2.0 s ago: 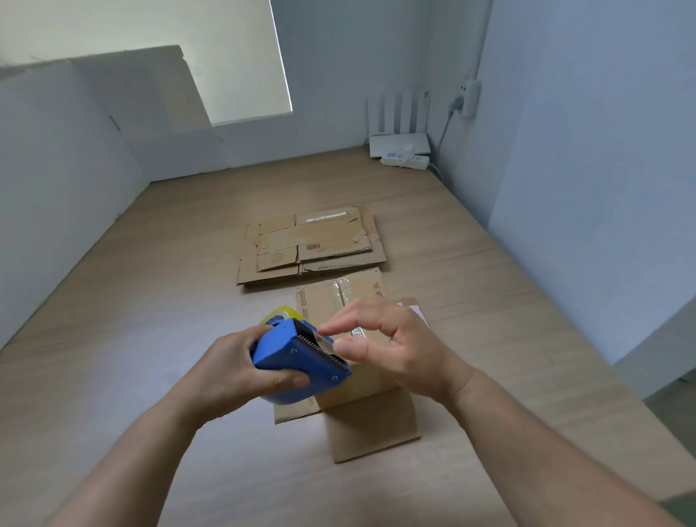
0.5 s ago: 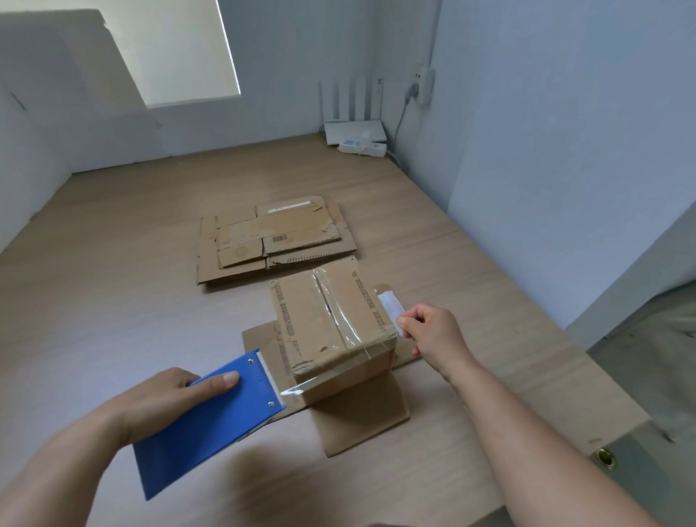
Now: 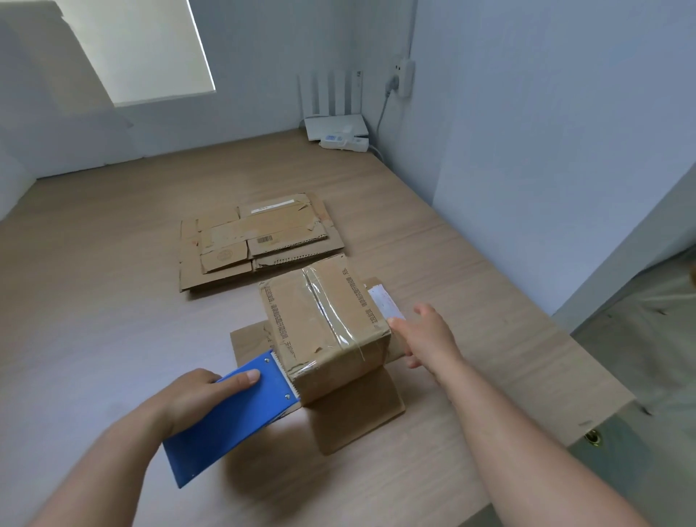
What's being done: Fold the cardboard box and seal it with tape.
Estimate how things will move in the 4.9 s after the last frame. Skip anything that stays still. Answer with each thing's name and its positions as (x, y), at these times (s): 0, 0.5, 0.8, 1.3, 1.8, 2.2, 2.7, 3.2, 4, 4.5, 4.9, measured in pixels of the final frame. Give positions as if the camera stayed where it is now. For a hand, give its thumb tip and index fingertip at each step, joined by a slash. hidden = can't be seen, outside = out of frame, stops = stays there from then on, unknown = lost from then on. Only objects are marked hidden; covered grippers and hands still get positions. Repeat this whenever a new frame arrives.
blue tape dispenser: (231, 418) (270, 426) (235, 450) (271, 412) (219, 388) (218, 425) (237, 418) stops
taped cardboard box with white label: (326, 335) (333, 323) (329, 328) (335, 327) (336, 324) (335, 322) (332, 316) stops
left hand: (257, 374)/(238, 405) (291, 374)/(269, 412) (258, 385)/(230, 430) (287, 354)/(255, 377) (237, 375)/(210, 380) (271, 366)/(226, 360) (303, 326)/(290, 347) (332, 342)/(279, 311) (317, 353)/(299, 310) (294, 349)/(282, 298) (299, 361)/(271, 306)
right hand: (393, 320)/(404, 315) (394, 302)/(392, 306) (392, 303)/(392, 306) (392, 308)/(394, 314) (385, 301)/(389, 310) (379, 300)/(387, 310) (354, 302)/(379, 298) (367, 322)/(381, 298) (382, 317)/(371, 298) (378, 311)/(366, 294) (378, 311)/(367, 294)

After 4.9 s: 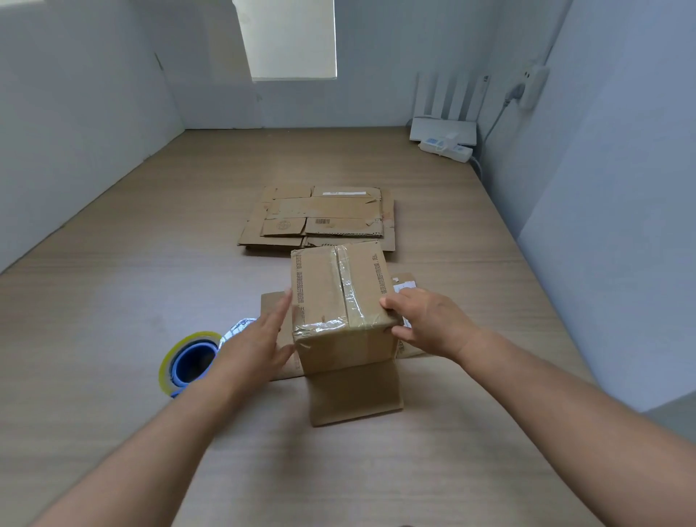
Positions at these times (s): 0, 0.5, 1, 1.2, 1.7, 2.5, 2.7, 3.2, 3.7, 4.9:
taped cardboard box with white label: (343, 311) (345, 311) (344, 306) (355, 325) (362, 326) (394, 324) (395, 322) (415, 315) (388, 335) (353, 310)
left hand: (294, 341)/(283, 279) (316, 336)/(304, 305) (325, 335)/(300, 308) (330, 370)/(309, 342) (344, 357)/(307, 299) (365, 323)/(330, 293) (357, 292)/(319, 260) (387, 302)/(346, 299) (370, 367)/(331, 306) (252, 363)/(213, 363)
right hand: (389, 325)/(386, 303) (388, 325)/(386, 300) (382, 326)/(389, 302) (405, 370)/(407, 339) (382, 323)/(404, 288) (437, 298)/(435, 275) (439, 301)/(438, 274) (456, 292)/(476, 275) (416, 280)/(453, 272) (376, 340)/(371, 295)

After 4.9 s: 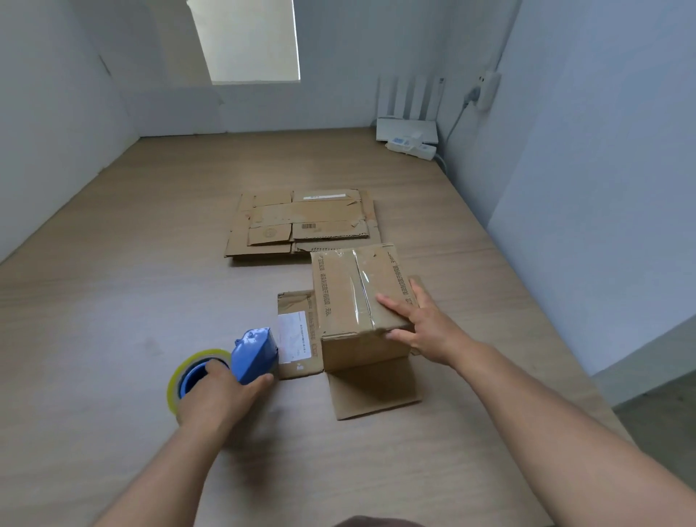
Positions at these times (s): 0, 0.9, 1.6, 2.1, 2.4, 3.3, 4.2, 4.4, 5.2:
blue tape dispenser: (226, 369) (308, 338) (224, 362) (248, 351) (265, 350) (278, 395) (217, 356) (210, 360) (210, 360)
taped cardboard box with white label: (361, 310) (364, 309) (364, 309) (364, 309) (364, 310) (354, 305) (339, 317) stops
left hand: (266, 373)/(225, 378) (301, 363)/(300, 348) (241, 355)/(221, 363) (276, 334)/(244, 348) (291, 336)/(259, 354) (308, 367)/(278, 399) (239, 361)/(215, 367) (277, 336)/(251, 306) (336, 342)/(300, 292)
right hand: (385, 335)/(375, 294) (343, 300)/(335, 300) (430, 314)/(429, 322) (433, 317)/(433, 328) (423, 319)/(423, 329) (416, 296)/(417, 288) (384, 314)/(391, 321) (385, 314)/(392, 319) (355, 339)/(386, 307)

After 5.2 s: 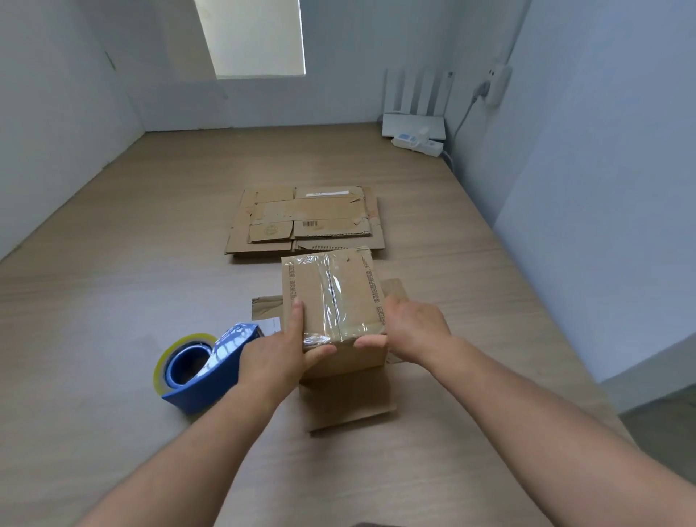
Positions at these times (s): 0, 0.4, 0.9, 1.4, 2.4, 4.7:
taped cardboard box with white label: (335, 315) (334, 316) (334, 316) (333, 313) (340, 312) (377, 335)
left hand: (333, 343)/(298, 292) (305, 347)/(302, 297) (294, 350)/(305, 296) (297, 343)/(304, 296) (312, 319)/(292, 291) (293, 362)/(292, 366)
right hand: (353, 340)/(386, 308) (380, 336)/(388, 322) (382, 337)/(367, 303) (387, 352)/(384, 319) (382, 280)/(387, 284) (462, 334)/(490, 366)

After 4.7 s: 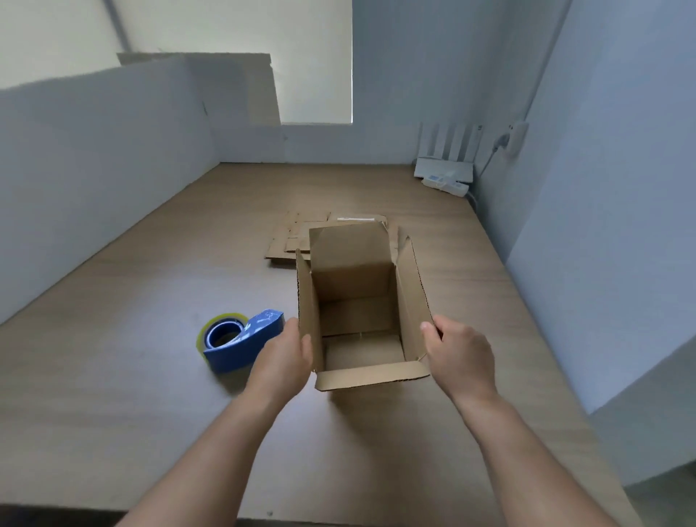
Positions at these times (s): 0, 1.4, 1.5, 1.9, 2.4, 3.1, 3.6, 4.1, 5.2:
taped cardboard box with white label: (359, 310) outside outside outside outside outside outside outside hidden
right hand: (431, 324)/(446, 347) outside unknown

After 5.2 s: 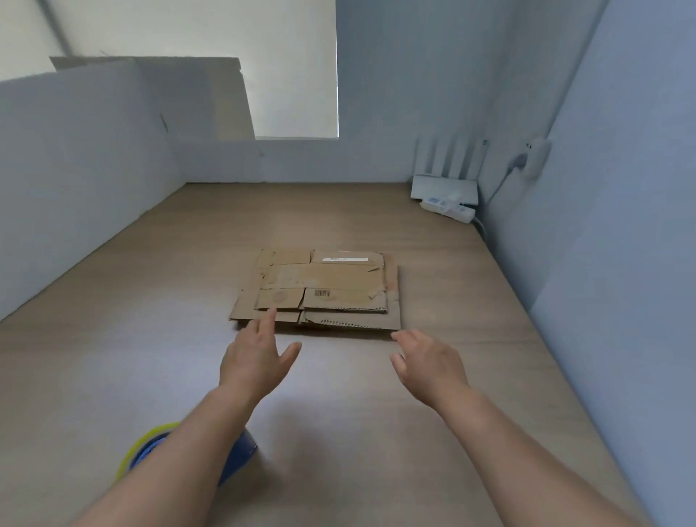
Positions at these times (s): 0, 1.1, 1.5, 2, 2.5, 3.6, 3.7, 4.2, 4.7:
small cardboard box with barcode: (322, 281) (328, 300) (351, 430) (331, 493) (331, 475) (327, 495) stops
left hand: (297, 335)/(267, 300) (274, 302)/(278, 294) (259, 414)/(268, 414) (266, 507)/(277, 483) (274, 471)/(245, 395) (275, 501)/(271, 446) (273, 500)/(270, 444) (268, 491)/(271, 449) (297, 506)/(294, 438)
right hand: (395, 346)/(393, 332) (401, 297)/(410, 262) (442, 347)/(436, 356) (368, 443)/(368, 417) (383, 441)/(377, 411) (374, 475)/(385, 429) (371, 480)/(384, 427) (372, 494)/(382, 434) (371, 492)/(379, 438)

